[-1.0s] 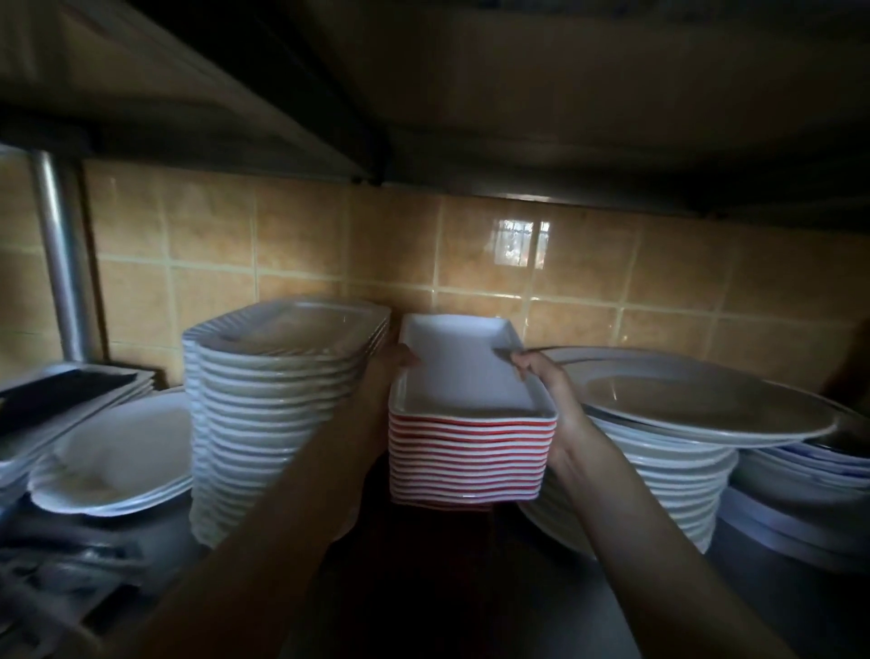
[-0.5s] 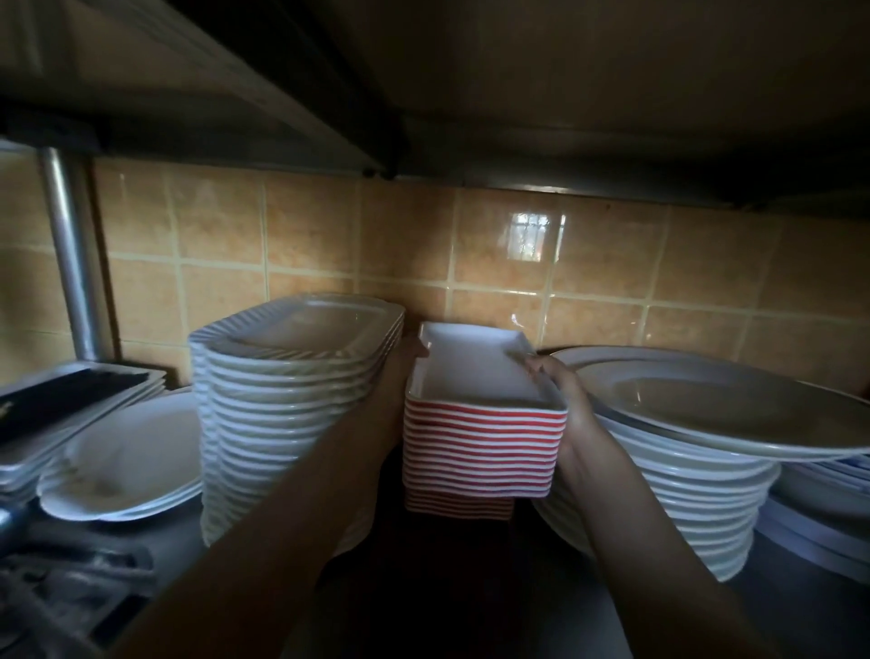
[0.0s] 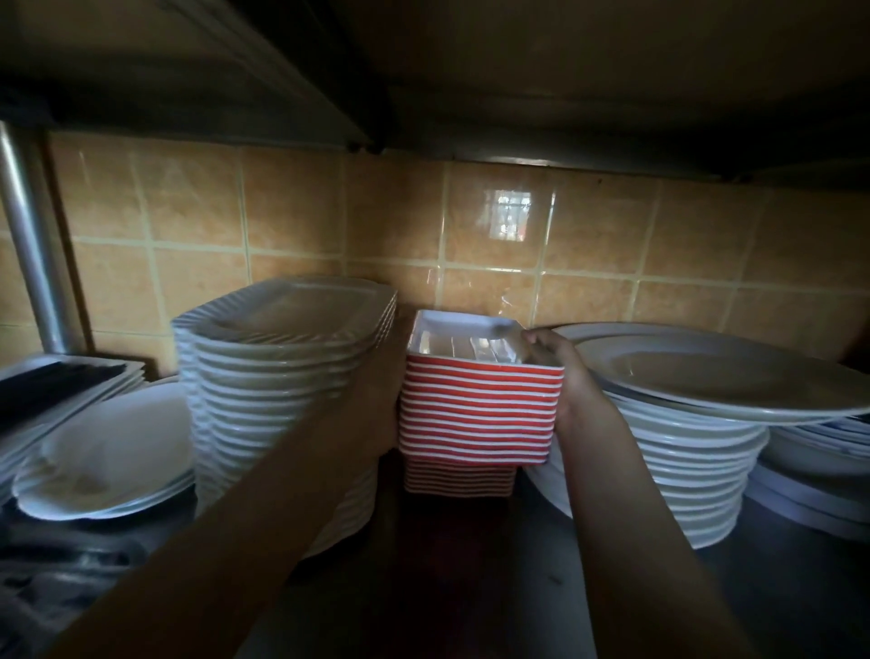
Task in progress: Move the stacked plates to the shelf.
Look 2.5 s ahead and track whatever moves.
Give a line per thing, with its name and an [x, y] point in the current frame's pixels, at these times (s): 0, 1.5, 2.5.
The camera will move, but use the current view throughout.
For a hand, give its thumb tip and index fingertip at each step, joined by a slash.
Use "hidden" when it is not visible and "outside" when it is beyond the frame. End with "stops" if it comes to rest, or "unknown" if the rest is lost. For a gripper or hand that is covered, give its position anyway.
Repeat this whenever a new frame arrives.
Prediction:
stack of red and white rectangular plates: [478, 389] [471, 376] [469, 369]
left hand: [420, 306]/[441, 335] [473, 394]/[427, 339] [469, 388]/[417, 337]
right hand: [524, 335]/[519, 347] [484, 397]/[519, 357] [478, 390]/[516, 354]

